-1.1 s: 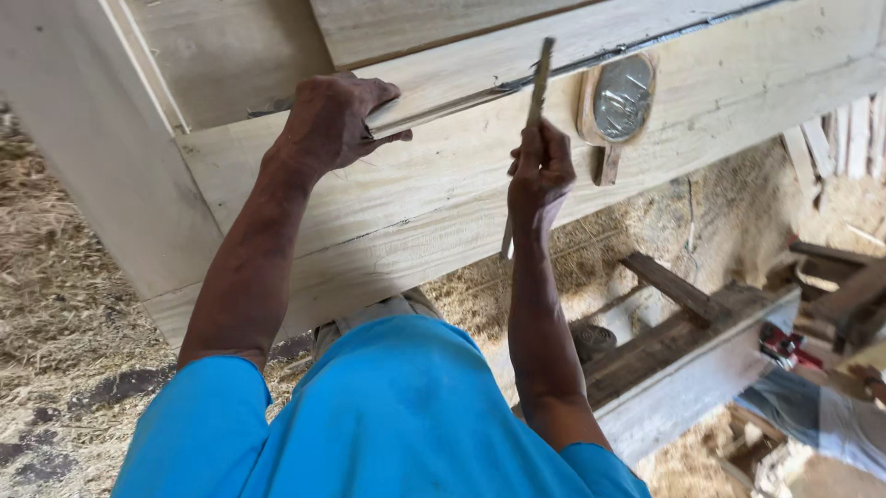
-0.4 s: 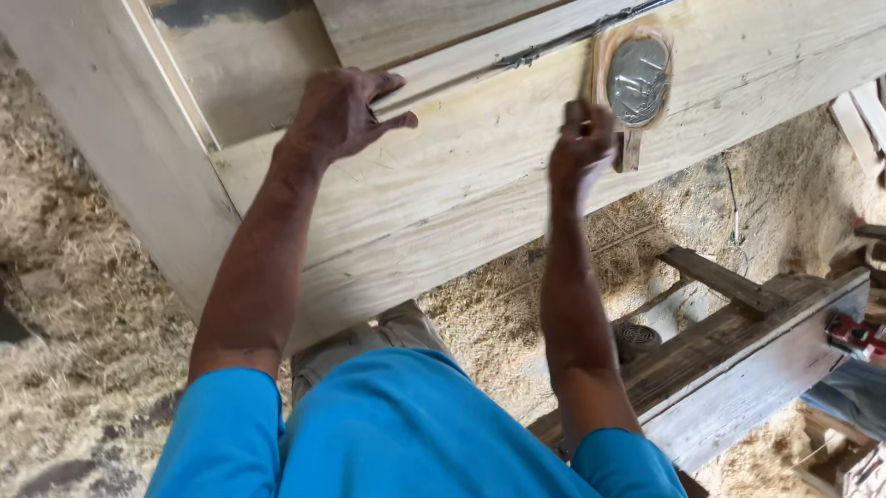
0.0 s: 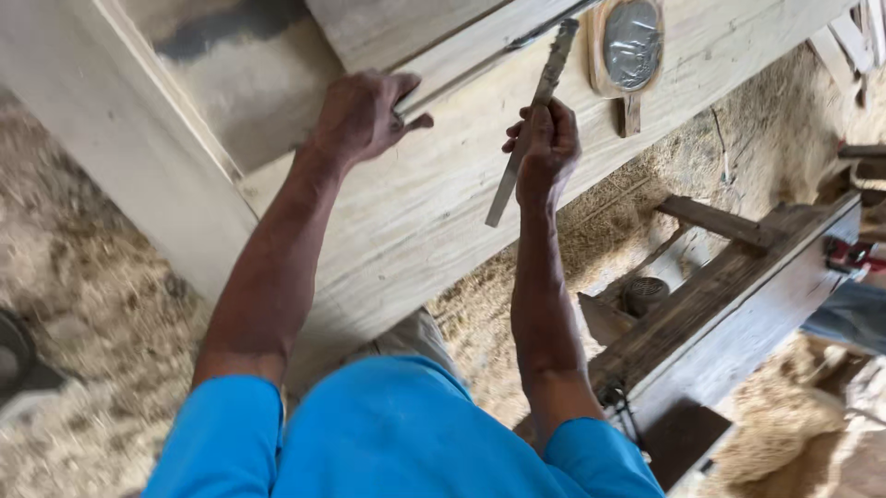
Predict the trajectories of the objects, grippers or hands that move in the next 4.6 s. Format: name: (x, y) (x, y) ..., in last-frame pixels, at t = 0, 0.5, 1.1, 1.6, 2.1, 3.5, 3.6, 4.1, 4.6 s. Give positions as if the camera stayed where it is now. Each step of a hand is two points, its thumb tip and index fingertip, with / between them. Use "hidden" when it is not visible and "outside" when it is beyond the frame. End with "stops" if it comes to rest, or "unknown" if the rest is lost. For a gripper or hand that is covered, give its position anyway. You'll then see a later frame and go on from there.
thin wooden applicator stick: (532, 123) (538, 144) (705, 75) (741, 34) (651, 126) (528, 161) (544, 154) (547, 172) (547, 181)
long pale wooden plank with gray-coated edge: (485, 48) (496, 53) (494, 35) (489, 32) (484, 38) (482, 31) (483, 32) (483, 36) (490, 44)
left hand: (427, 124)/(412, 85) (417, 139)/(415, 97) (408, 138)/(418, 88) (407, 144)/(416, 92) (417, 147)/(413, 103) (420, 130)/(417, 91) (419, 134)/(414, 98) (422, 137)/(418, 91) (425, 148)/(422, 96)
right hand: (537, 108)/(531, 100) (529, 137)/(531, 125) (682, 24)/(677, 28) outside (579, 76)/(587, 75) (494, 136)/(494, 123) (509, 117)/(511, 110) (519, 136)/(519, 126) (523, 149)/(520, 144)

